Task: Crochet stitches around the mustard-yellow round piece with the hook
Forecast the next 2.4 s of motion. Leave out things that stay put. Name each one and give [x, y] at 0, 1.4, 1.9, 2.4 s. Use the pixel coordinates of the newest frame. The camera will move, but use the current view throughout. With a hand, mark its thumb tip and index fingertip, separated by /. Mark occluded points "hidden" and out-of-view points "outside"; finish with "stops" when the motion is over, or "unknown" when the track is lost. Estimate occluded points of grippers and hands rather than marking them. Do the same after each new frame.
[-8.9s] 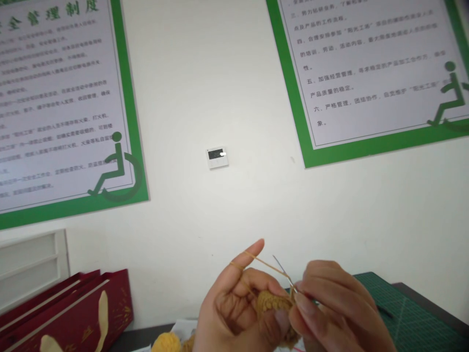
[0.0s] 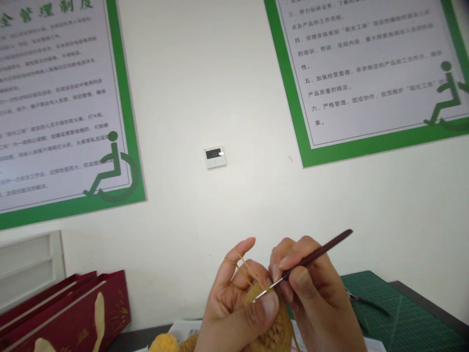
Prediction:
crochet hook with dark red handle: [303, 263] [297, 266] [313, 256] [291, 290]
right hand: [296, 267]/[285, 275] [282, 268]/[280, 276] [298, 259]/[291, 264] [287, 306]/[288, 302]

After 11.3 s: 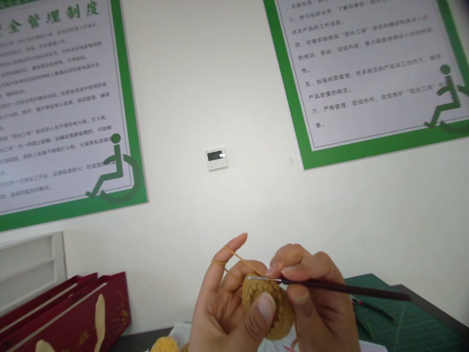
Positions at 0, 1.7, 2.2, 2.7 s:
crochet hook with dark red handle: [328, 286] [295, 267] [310, 269] [317, 271]
right hand: [294, 289]/[289, 282] [300, 262]/[285, 277] [310, 271]/[296, 282] [308, 275]/[296, 282]

